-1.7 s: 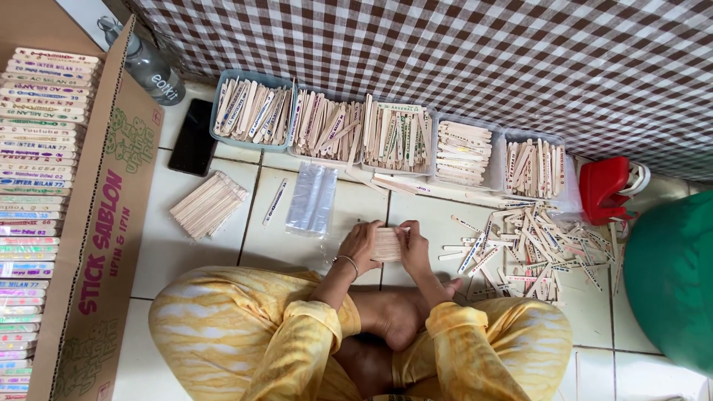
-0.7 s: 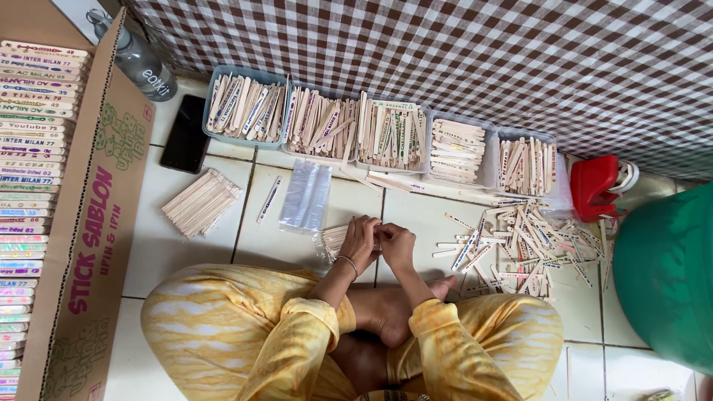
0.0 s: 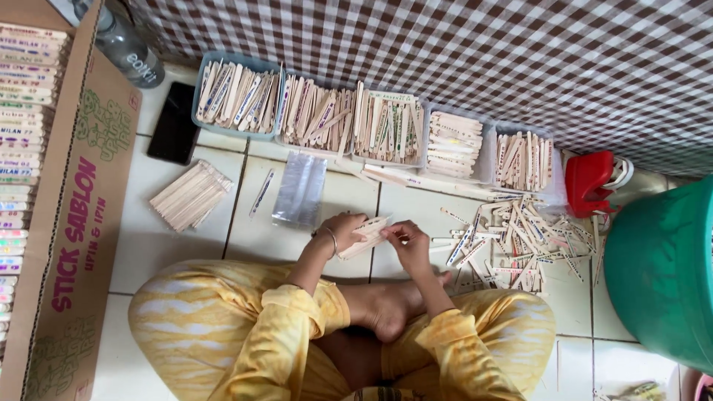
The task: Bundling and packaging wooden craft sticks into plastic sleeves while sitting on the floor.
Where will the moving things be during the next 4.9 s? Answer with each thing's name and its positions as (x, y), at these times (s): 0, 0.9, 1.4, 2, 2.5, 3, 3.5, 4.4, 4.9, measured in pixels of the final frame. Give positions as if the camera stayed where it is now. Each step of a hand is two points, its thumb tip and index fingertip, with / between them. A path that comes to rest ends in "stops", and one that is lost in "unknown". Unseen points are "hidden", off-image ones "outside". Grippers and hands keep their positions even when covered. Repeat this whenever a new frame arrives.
clear plastic sleeve filled with craft sticks: (362, 236) (358, 224) (359, 225) (356, 224) (357, 222) (357, 223) (351, 219) (353, 221) (354, 225)
craft stick with blue lettering: hidden hidden hidden (468, 225) (458, 211) (453, 227) (429, 201) stops
pale wooden craft stick: hidden hidden hidden hidden (434, 222) (434, 222) (398, 199) (395, 207) (395, 231)
left hand: (366, 240)/(366, 223) (372, 244)/(370, 211) (375, 250)/(370, 210) (372, 248)/(370, 211) (371, 246)/(371, 209) (371, 246)/(371, 209) (370, 239)/(362, 203) stops
right hand: (382, 233)/(386, 230) (396, 234)/(393, 232) (388, 222)/(388, 211) (433, 236)/(435, 232) (469, 206)/(471, 202) (462, 204)/(463, 194) (389, 222)/(402, 199) (405, 222)/(403, 215) (407, 238)/(398, 233)

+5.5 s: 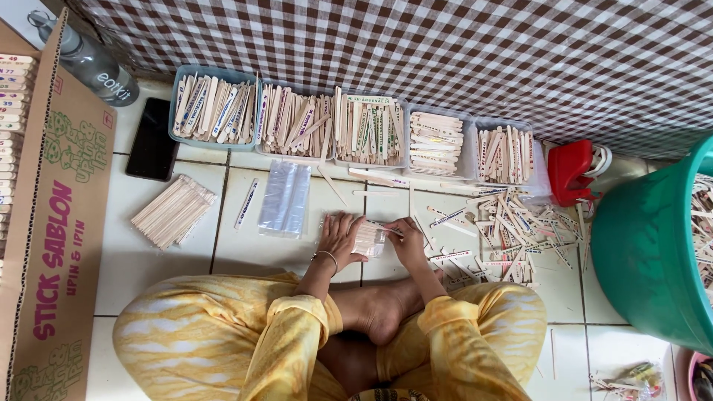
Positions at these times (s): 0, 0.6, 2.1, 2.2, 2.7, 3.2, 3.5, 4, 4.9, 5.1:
clear plastic sleeve filled with craft sticks: (354, 236) (357, 238) (349, 234) (348, 233) (347, 233) (344, 226) (344, 227) (343, 227) (341, 223) (345, 230)
pale wooden craft stick: hidden hidden hidden (361, 195) (362, 196) (404, 218) (392, 239) (392, 236) hidden hidden
left hand: (367, 261)/(362, 217) (366, 262)/(369, 222) (365, 243)/(370, 220) (364, 242)/(369, 219) (363, 242)/(368, 219) (364, 248)/(353, 209) (363, 246)/(351, 208) (363, 247)/(352, 208) (364, 236)/(353, 207) (370, 250)/(358, 212)
right hand: (386, 232)/(385, 225) (386, 232)/(387, 220) (382, 208)/(380, 200) (388, 196)/(384, 180) (381, 203)/(377, 200) (427, 222)/(425, 220) (412, 233)/(407, 232) (413, 232)/(408, 230) (381, 239)/(380, 223) (386, 218)/(382, 208)

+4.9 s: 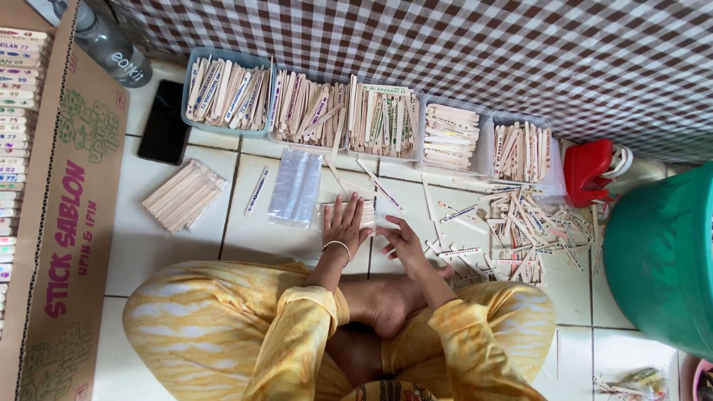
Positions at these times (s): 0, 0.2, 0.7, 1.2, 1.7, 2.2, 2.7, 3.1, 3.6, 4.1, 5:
clear plastic sleeve filled with craft sticks: (348, 216) (352, 224) (356, 228) (360, 231) (360, 231) (360, 231) (363, 234) (363, 244) (368, 260) (374, 257) (374, 253)
craft stick with pink lettering: (380, 185) (376, 184) (409, 200) (485, 226) (524, 233) (518, 235) (498, 239) (426, 250) (416, 263) (408, 255) hidden
left hand: (370, 231)/(361, 200) (376, 245)/(365, 206) (378, 245)/(367, 206) (418, 332)/(385, 308) (382, 288)/(407, 259) (292, 274)/(257, 270) (349, 251)/(357, 212) (366, 261)/(359, 217) (378, 275)/(373, 233) (379, 274)/(383, 227) (383, 277)/(388, 238)
right hand: (388, 234)/(387, 218) (393, 213)/(390, 203) (411, 208)/(410, 203) (467, 228)/(476, 222) (497, 229)/(501, 222) (490, 231)/(494, 224) (459, 236)/(460, 229) (416, 247)/(416, 241) (410, 262)/(411, 252) (414, 248)/(411, 243) (397, 247)/(401, 224)

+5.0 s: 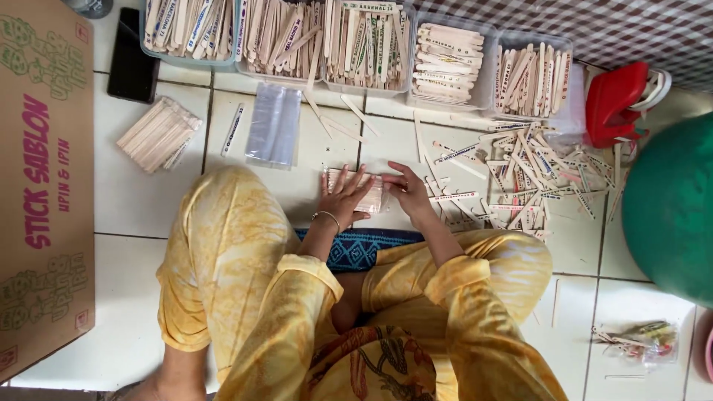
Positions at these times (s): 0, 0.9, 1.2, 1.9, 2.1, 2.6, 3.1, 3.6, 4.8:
clear plastic sleeve filled with craft sticks: (353, 190) (354, 183) (354, 181) (350, 178) (346, 178) stops
craft stick with reddish print: (433, 173) (433, 173) (433, 173) (410, 191) (409, 188) (389, 181) (390, 181) (380, 189) (393, 193)
left hand: (368, 218)/(374, 178) (362, 190)/(360, 167) (361, 190)/(363, 167) (358, 187)/(355, 160) (358, 184)/(352, 158) (360, 185)/(352, 157) (361, 187)/(352, 156) stops
right hand: (384, 187)/(389, 163) (390, 189)/(390, 169) (386, 186)/(393, 161) (429, 175)/(433, 167) (425, 178)/(416, 163) (395, 186)/(392, 179) (391, 188)/(390, 180) (383, 191)/(382, 188) (410, 195)/(412, 187)

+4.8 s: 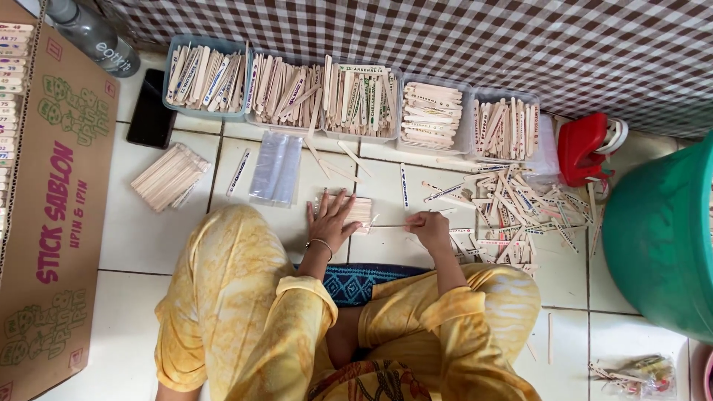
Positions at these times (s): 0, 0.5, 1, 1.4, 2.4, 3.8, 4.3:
clear plastic sleeve filled with craft sticks: (344, 214) (346, 213) (376, 243) (383, 276) (396, 286) (374, 220) (375, 224)
craft stick with reddish print: (389, 226) (371, 225) hidden hidden hidden hidden hidden
left hand: (361, 224)/(354, 195) (362, 224)/(356, 195) (381, 244)/(373, 236) (385, 268)/(380, 260) (394, 282)/(393, 280) (375, 208)/(373, 205) (376, 208)/(374, 204)
right hand: (405, 229)/(406, 221) (373, 229)/(376, 213) (389, 240)/(394, 220) (382, 270)/(383, 261) (402, 293)/(406, 286) (383, 216)/(383, 208) (385, 215)/(387, 213)

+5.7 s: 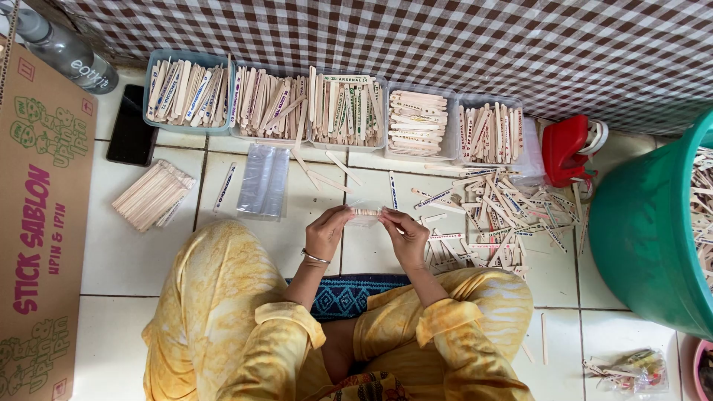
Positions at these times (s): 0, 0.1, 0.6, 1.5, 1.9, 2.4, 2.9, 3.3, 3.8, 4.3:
small piece of clear tape: hidden hidden hidden hidden hidden hidden (583, 168) (575, 180) (483, 189) (382, 232)
left hand: (350, 214)/(354, 211) (350, 215)/(356, 214) (353, 220)/(357, 216) (359, 212)/(359, 210) (363, 212)/(361, 200) (365, 216)/(367, 210) (367, 214)/(370, 206) (368, 217)/(371, 208) (369, 214)/(367, 208) (356, 228)/(353, 224)
right hand: (380, 217)/(383, 214) (383, 218)/(384, 215) (388, 220)/(386, 218) (387, 223)/(383, 224) (386, 219)/(381, 220) (596, 169)/(600, 168) (589, 161)/(589, 165) (575, 181)/(576, 181) (481, 187)/(480, 189) (381, 231)/(379, 232)

